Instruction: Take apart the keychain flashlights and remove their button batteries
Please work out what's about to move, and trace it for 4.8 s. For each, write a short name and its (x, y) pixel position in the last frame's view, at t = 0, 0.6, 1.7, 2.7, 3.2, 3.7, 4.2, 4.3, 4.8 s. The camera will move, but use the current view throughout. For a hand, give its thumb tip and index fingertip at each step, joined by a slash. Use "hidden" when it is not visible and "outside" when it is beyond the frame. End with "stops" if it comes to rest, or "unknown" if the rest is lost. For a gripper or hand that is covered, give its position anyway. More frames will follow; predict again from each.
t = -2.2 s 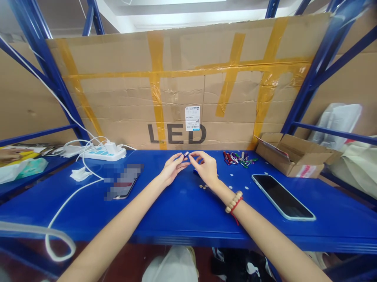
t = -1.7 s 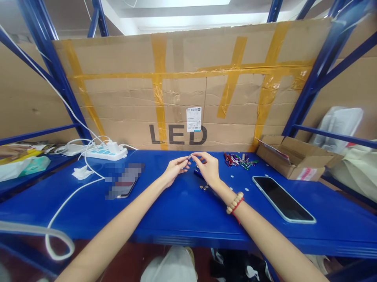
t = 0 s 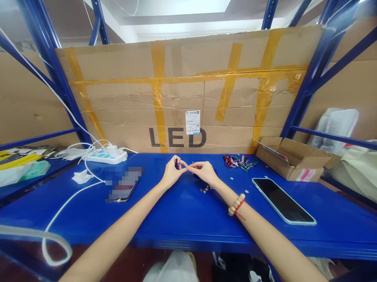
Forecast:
purple flashlight body: (177, 164) (182, 169) (179, 167) (180, 168) (181, 169) (181, 170) (181, 168) (182, 169) (184, 170)
left hand: (189, 167)/(179, 164) (193, 173)/(191, 171) (185, 169)/(180, 170) (185, 171)/(182, 172) (185, 171)/(188, 168) (184, 172)/(186, 170) (185, 170)/(182, 171) stops
right hand: (187, 167)/(187, 168) (184, 165)/(184, 166) (188, 169)/(187, 169) (184, 167)/(181, 167) (185, 167)/(179, 162) (186, 168)/(178, 162) (196, 165)/(196, 166) (195, 167)/(196, 168) (192, 163)/(194, 163)

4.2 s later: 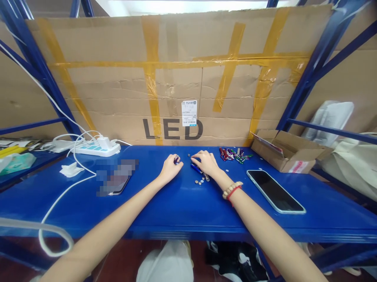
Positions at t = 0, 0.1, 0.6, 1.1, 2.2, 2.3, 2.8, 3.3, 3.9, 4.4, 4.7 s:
purple flashlight body: (176, 161) (177, 161) (179, 162) (179, 164) (182, 168) (181, 166) (182, 170) (181, 168) (180, 160) (177, 162) (180, 165)
silver button battery: (189, 155) (189, 155) (189, 155) (181, 160) hidden hidden hidden hidden hidden hidden hidden
left hand: (180, 163)/(177, 163) (181, 163)/(179, 164) (184, 164)/(179, 165) (184, 164)/(177, 171) (184, 169)/(184, 174) (185, 167)/(185, 173) (184, 171)/(183, 176) (181, 168)/(182, 174) (181, 161)/(179, 166) (181, 164)/(177, 168) (183, 168)/(179, 173)
right hand: (192, 158)/(192, 158) (190, 159)/(191, 160) (188, 155)/(189, 155) (181, 162)/(180, 159) (181, 163)/(191, 173) (181, 161)/(189, 172) (182, 167)/(190, 175) (179, 162)/(187, 173) (197, 157)/(203, 163) (187, 156)/(186, 156) (183, 161)/(183, 161)

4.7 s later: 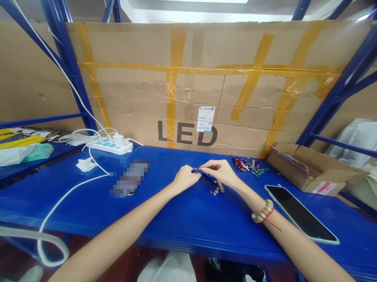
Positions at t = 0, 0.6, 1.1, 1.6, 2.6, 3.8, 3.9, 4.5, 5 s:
purple flashlight body: (194, 171) (198, 179) (198, 180) (194, 167) (191, 165) (194, 163) stops
purple flashlight cap with carabiner: hidden hidden hidden hidden (219, 166) (208, 166) (205, 170) (204, 162) (206, 169)
left hand: (198, 174)/(194, 180) (201, 181)/(197, 187) (202, 182)/(197, 187) (201, 170)/(194, 174) (198, 162)/(190, 168) (209, 163)/(199, 169) stops
right hand: (201, 168)/(199, 168) (202, 177)/(204, 182) (200, 180)/(207, 189) (220, 161)/(223, 165) (223, 166)/(217, 164) (209, 169)/(208, 167) (207, 171)/(207, 169) (204, 165)/(198, 160) (206, 168)/(201, 169)

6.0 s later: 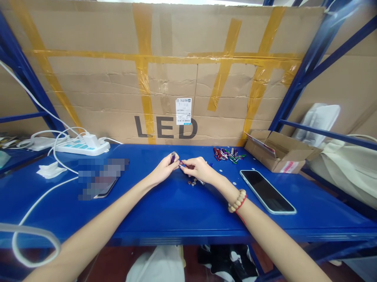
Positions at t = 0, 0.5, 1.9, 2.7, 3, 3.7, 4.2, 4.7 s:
purple flashlight body: (173, 158) (171, 157) (175, 161) (176, 159) (177, 159) (177, 158) (176, 158) (209, 151)
purple flashlight cap with carabiner: (184, 164) (183, 161) (181, 158) (187, 150) (189, 149) (189, 149) (189, 150) (207, 142)
left hand: (182, 160)/(175, 162) (181, 159)/(173, 162) (178, 166)/(174, 165) (177, 164)/(174, 163) (177, 164)/(175, 162) (174, 164)/(174, 162) stops
right hand: (181, 168)/(185, 174) (183, 161)/(184, 167) (182, 159)/(177, 159) (192, 147)/(187, 149) (194, 144)/(189, 147) (194, 144)/(187, 148) (194, 145)/(188, 149) (215, 135)/(207, 139)

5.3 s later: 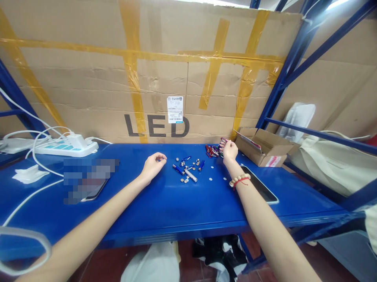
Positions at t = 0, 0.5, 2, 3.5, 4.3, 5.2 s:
blue flashlight body: (178, 170) (178, 170) (171, 162) (170, 158) (164, 157) (168, 159)
left hand: (165, 160)/(166, 160) (166, 160)/(167, 160) (176, 155)/(173, 158) (178, 159)/(179, 154) (173, 157)/(171, 154) (177, 162)/(175, 157)
right hand: (230, 141)/(223, 140) (218, 144)/(217, 142) (182, 164)/(184, 162) (177, 154)/(175, 155) (183, 162)/(181, 161) (174, 158)/(172, 160)

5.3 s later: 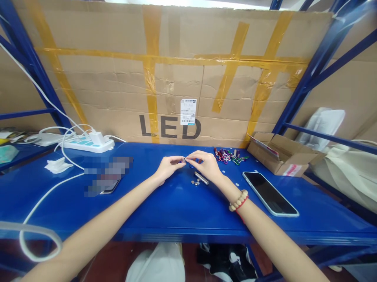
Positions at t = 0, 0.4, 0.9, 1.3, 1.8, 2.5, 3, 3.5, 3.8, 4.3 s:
silver button battery: hidden hidden (192, 182) (190, 180) (186, 159) hidden hidden hidden hidden hidden
left hand: (188, 164)/(186, 159) (189, 164)/(187, 158) (187, 162)/(185, 158) (188, 162)/(185, 157) (190, 164)/(188, 159) (186, 160)/(183, 155) (189, 161)/(185, 157) (190, 158)/(190, 159) (191, 160)/(191, 162) (192, 160)/(193, 163)
right hand: (187, 159)/(184, 161) (187, 159)/(186, 162) (187, 167)/(187, 163) (190, 179)/(191, 179) (187, 160)/(184, 161) (185, 165)/(184, 157) (193, 158)/(191, 157) (193, 154)/(192, 151) (190, 155)/(190, 151) (189, 156)/(186, 153)

